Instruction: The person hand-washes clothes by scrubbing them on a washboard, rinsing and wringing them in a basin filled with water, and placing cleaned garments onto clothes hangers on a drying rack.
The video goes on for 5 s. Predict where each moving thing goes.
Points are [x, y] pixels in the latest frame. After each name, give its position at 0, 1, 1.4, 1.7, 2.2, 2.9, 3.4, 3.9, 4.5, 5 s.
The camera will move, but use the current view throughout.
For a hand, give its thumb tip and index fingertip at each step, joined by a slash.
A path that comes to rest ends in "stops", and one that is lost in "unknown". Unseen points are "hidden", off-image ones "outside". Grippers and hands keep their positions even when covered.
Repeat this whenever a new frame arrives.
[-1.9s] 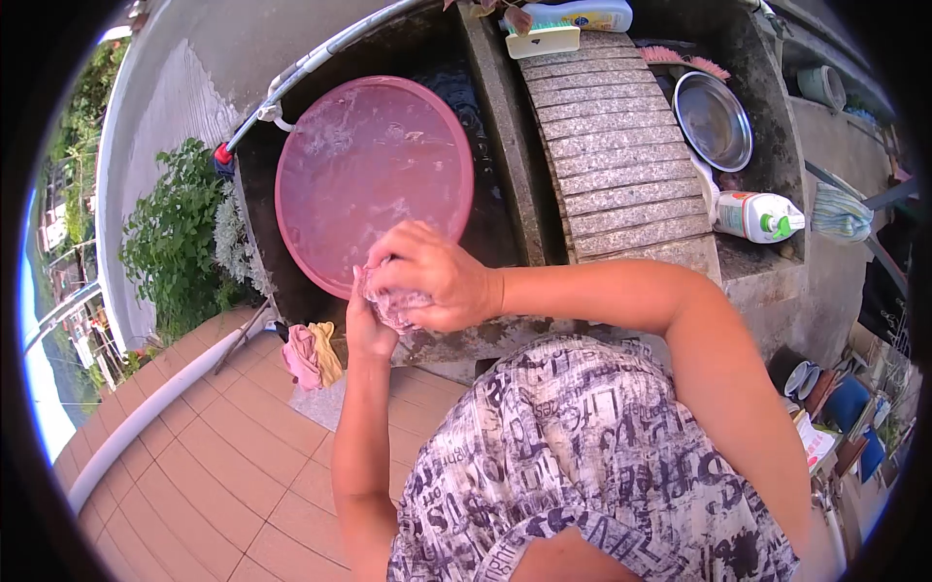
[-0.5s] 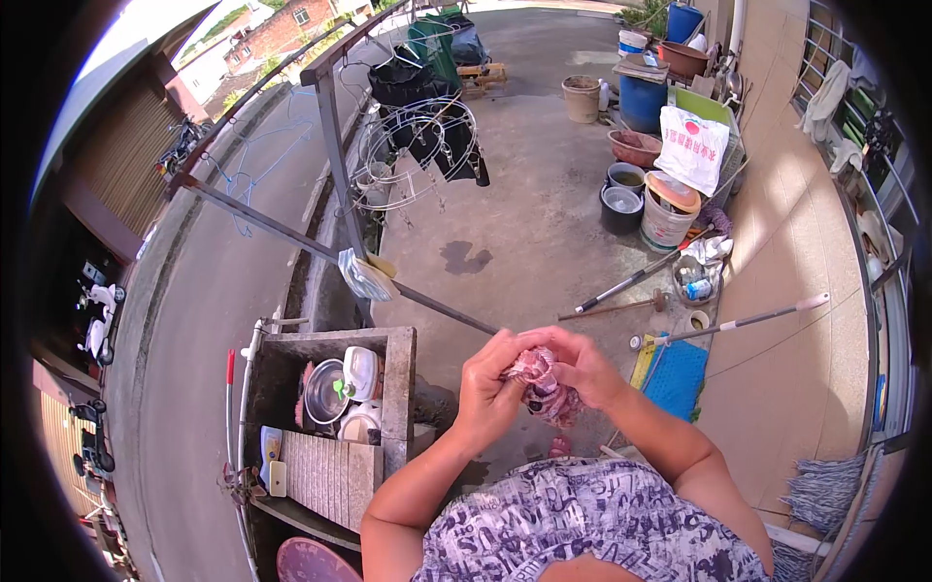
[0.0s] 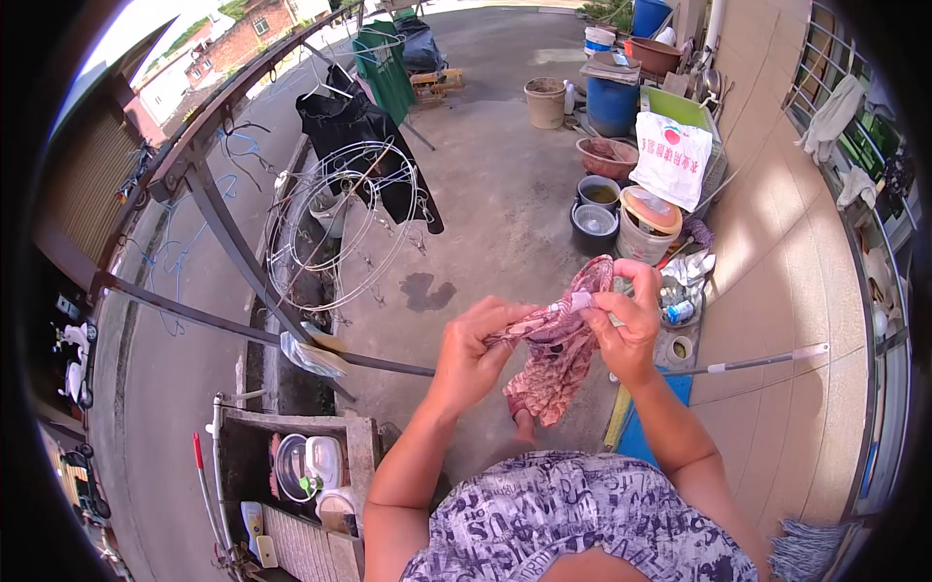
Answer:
pink patterned underwear: [556, 346] [493, 104] [494, 77] [491, 61] [461, 40] [436, 29] [445, 23] [464, 19] [452, 24] [453, 21]
left hand: [513, 341]/[533, 308] [463, 91]/[473, 95] [457, 46]/[478, 54] [473, 42]/[473, 47] [446, 45]/[442, 45] [431, 40]/[429, 41] [433, 24]/[434, 24] [453, 13]/[449, 16] stops
right hand: [582, 315]/[596, 304] [504, 94]/[508, 95] [508, 91]/[496, 91] [500, 61]/[498, 62] [474, 35]/[468, 30] [433, 19]/[431, 18] [430, 19]/[428, 19] [373, 12]/[372, 14] [365, 12]/[361, 12] [365, 5]/[362, 3]

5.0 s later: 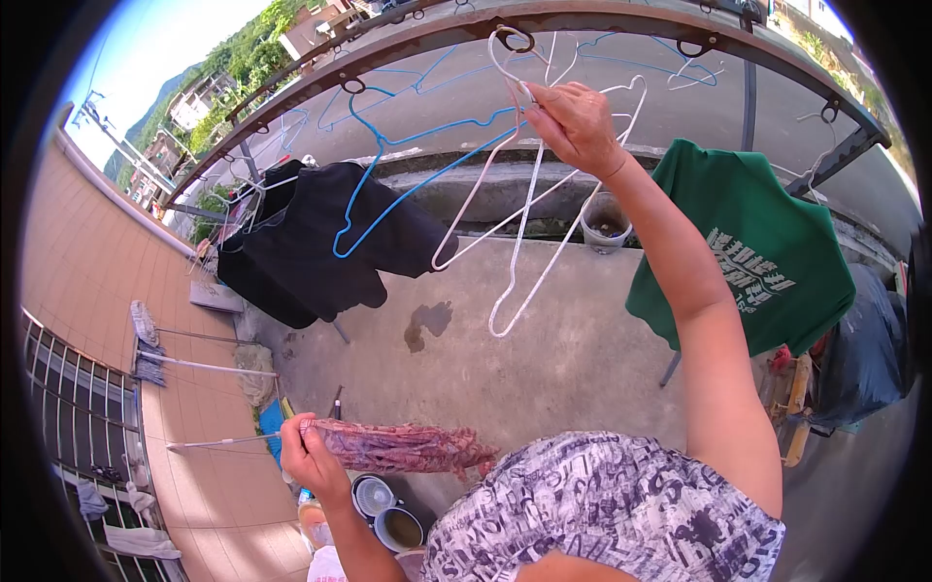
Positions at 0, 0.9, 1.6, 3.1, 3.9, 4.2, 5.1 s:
pink patterned underwear: [400, 447] [394, 441] [432, 427] [397, 452] [391, 449] [401, 445] [412, 418]
white wire hanger: [553, 196] [423, 393] [432, 394] [360, 435] [348, 427] [331, 416] [368, 363]
left hand: [305, 429]/[310, 418] [308, 427]/[302, 416] [369, 443]/[361, 436] [299, 497]/[294, 495] [294, 481]/[290, 477] [291, 470]/[281, 466] [305, 431]/[296, 434]
right hand: [527, 111]/[522, 90] [419, 375]/[435, 373] [400, 404]/[406, 389] [445, 345]/[443, 350] [407, 399]/[403, 383] [363, 410]/[357, 404] [407, 358]/[401, 346]

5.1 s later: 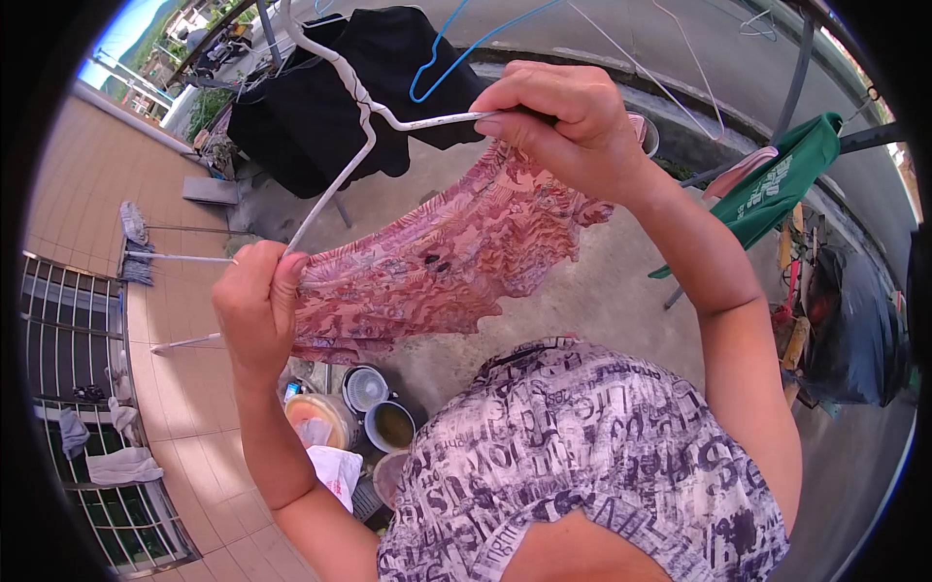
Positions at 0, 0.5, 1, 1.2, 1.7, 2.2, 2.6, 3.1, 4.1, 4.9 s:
pink patterned underwear: [437, 269] [476, 270] [654, 232] [600, 260] [658, 241] [687, 125] [700, 173] [764, 177] stops
white wire hanger: [400, 175] [477, 208] [667, 204] [659, 197] [755, 140] [774, 71] [749, 54] [680, 66] hidden hidden
pale pink wire hanger: [663, 61] [663, 61] [663, 61] [663, 61] [575, 14] [561, 24] [607, 34] outside hidden hidden
left hand: [299, 254]/[285, 265] [354, 250]/[341, 271] [586, 278]/[568, 270] [619, 171]/[619, 142] [592, 140]/[603, 120] [567, 169]/[593, 128] [604, 177]/[628, 116] [404, 327]/[406, 314] [225, 334]/[223, 332] [192, 252]/[192, 252]
right hand: [487, 129]/[484, 107] [622, 217]/[666, 141] [640, 184]/[674, 211] [681, 141]/[680, 176] [752, 99]/[743, 112] [761, 17]/[751, 28] [755, 30]/[744, 35] [817, 71]/[837, 73] [222, 245]/[220, 238] [227, 202]/[230, 197]

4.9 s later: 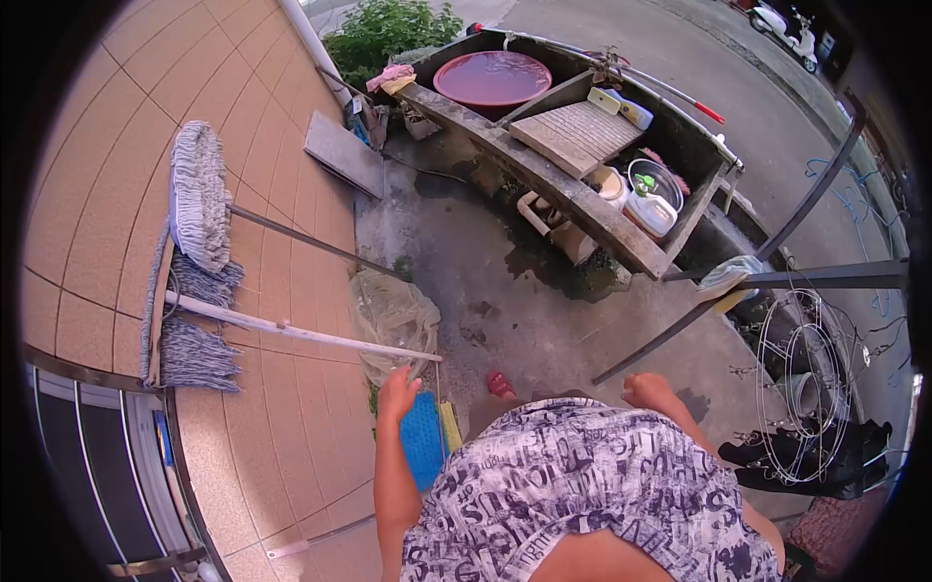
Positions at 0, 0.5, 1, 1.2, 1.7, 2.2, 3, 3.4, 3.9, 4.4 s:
plain light pink garment: [389, 76] [389, 76] [389, 76] [389, 76] [392, 64] [488, 71] [474, 58] [486, 72] [477, 69] [483, 82]
left hand: [421, 385]/[411, 374] [404, 199]/[403, 196] [372, 113]/[370, 114] [386, 85]/[376, 78] [390, 62]/[389, 62] [442, 83]/[439, 86] [477, 58]/[488, 61] [482, 63]/[486, 65] [477, 70]/[486, 77] [476, 76]/[477, 83]
right hand: [625, 397]/[631, 389] [538, 256]/[545, 252] [458, 125]/[464, 122] [461, 120]/[468, 117] [457, 95]/[464, 95] [506, 75]/[514, 72] [449, 55]/[455, 55] [490, 69]/[494, 74] [456, 61]/[460, 61] [496, 73]/[500, 78]

